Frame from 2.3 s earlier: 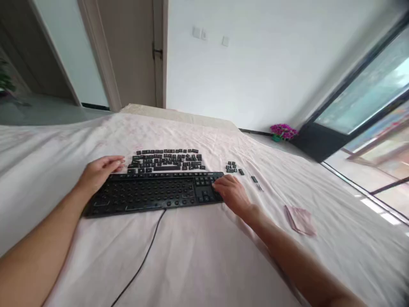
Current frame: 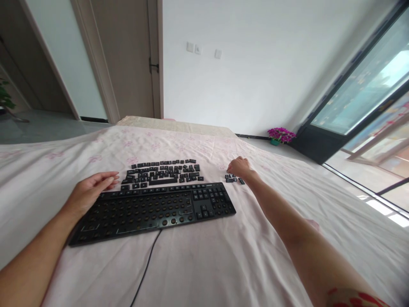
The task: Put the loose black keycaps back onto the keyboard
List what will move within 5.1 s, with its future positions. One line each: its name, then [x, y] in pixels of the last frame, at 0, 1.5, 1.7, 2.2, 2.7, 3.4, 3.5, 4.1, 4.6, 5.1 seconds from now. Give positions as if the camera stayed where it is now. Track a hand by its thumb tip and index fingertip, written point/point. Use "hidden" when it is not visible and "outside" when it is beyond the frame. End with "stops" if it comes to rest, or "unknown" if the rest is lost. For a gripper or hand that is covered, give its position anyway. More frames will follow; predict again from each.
small black keycap: [229, 171] [222, 196] [221, 197] [218, 197] [218, 198] [217, 197] hidden hidden hidden hidden
left hand: [113, 179]/[116, 174] [97, 185]/[106, 173] [92, 186]/[103, 174] [98, 185]/[108, 174] [100, 185]/[109, 175] [99, 185]/[109, 175] [99, 185]/[109, 175] [102, 185]/[109, 176] [107, 188]/[112, 179] [108, 187]/[112, 180]
right hand: [229, 172]/[228, 171] [222, 197]/[219, 196] [221, 200]/[219, 199] [219, 201]/[219, 202] [219, 202]/[221, 205] [228, 205]/[218, 203] [236, 191]/[222, 189] [239, 170]/[234, 170] [233, 171]/[232, 170] [234, 173]/[233, 171]

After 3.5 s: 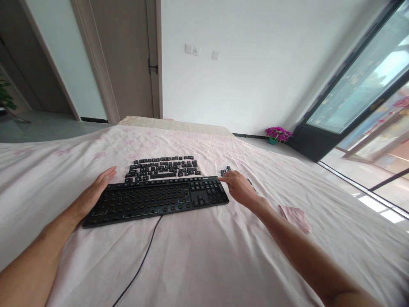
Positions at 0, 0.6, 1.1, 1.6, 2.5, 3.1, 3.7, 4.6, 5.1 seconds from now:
small black keycap: [228, 167] [228, 167] [228, 164] [228, 165] [206, 172] [219, 186] stops
left hand: [107, 175]/[115, 168] [110, 176]/[115, 169] [114, 178]/[118, 171] stops
right hand: [229, 182]/[217, 180] [234, 165]/[229, 165] [229, 166]/[228, 165] [230, 168]/[228, 165] [208, 174]/[207, 175] [220, 188]/[218, 188] [218, 189]/[217, 190] [219, 190]/[217, 192] [229, 197]/[214, 190]

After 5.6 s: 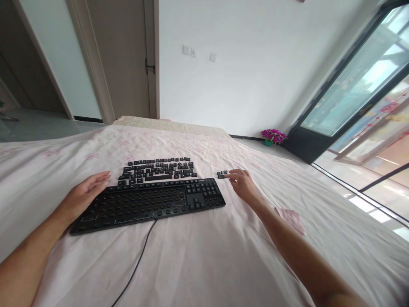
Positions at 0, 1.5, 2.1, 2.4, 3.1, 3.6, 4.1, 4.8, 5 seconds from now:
small black keycap: [219, 173] [219, 172] [207, 169] [205, 176] [204, 195] [215, 195] [213, 195] [206, 196] [206, 196]
right hand: [233, 179]/[225, 175] [220, 173]/[219, 172] [207, 172]/[205, 170] [206, 180]/[204, 178] [202, 199]/[202, 195] [216, 195]/[213, 193] [214, 197]/[211, 195] [208, 198]/[207, 200] [208, 198]/[208, 201]

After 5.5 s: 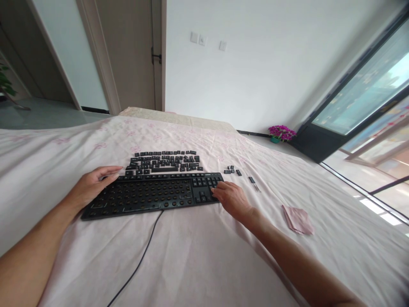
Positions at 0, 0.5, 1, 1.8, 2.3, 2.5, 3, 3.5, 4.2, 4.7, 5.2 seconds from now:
small black keycap: [228, 167] [228, 167] [228, 167] [230, 166] [229, 166] [229, 166] [228, 166] [224, 164] [222, 165] [223, 165] [210, 157]
right hand: [214, 194]/[216, 197] [222, 199]/[212, 191] [237, 176]/[226, 172] [231, 166]/[229, 166] [229, 164]/[229, 164] [231, 163]/[230, 164] [230, 166]/[228, 165] [225, 162]/[224, 163] [223, 166]/[222, 165] [221, 166]/[222, 166] [211, 157]/[209, 159]

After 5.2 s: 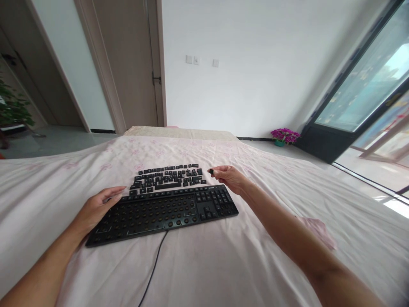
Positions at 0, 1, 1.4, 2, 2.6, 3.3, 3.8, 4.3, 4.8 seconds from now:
small black keycap: [211, 171] [224, 204] [222, 204] [222, 205] [222, 206] hidden hidden hidden hidden
right hand: [211, 172]/[210, 173] [224, 207]/[222, 205] [223, 207]/[223, 207] [223, 209]/[224, 209] [238, 217]/[219, 206] [244, 177]/[238, 177] [238, 176]/[236, 176] [237, 177]/[236, 176] [231, 171]/[230, 172]

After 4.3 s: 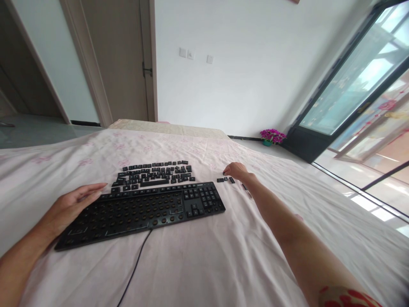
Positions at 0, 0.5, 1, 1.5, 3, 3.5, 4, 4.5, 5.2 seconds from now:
small black keycap: [225, 173] [221, 169] [204, 172] [212, 193] [215, 200] [214, 200] [214, 200] hidden hidden
right hand: [226, 174]/[225, 173] [220, 169]/[220, 169] [205, 172]/[203, 173] [212, 192]/[211, 191] [215, 203]/[215, 203] [216, 202]/[216, 205] [218, 202]/[215, 203] [224, 212]/[212, 203] [229, 179]/[227, 178]

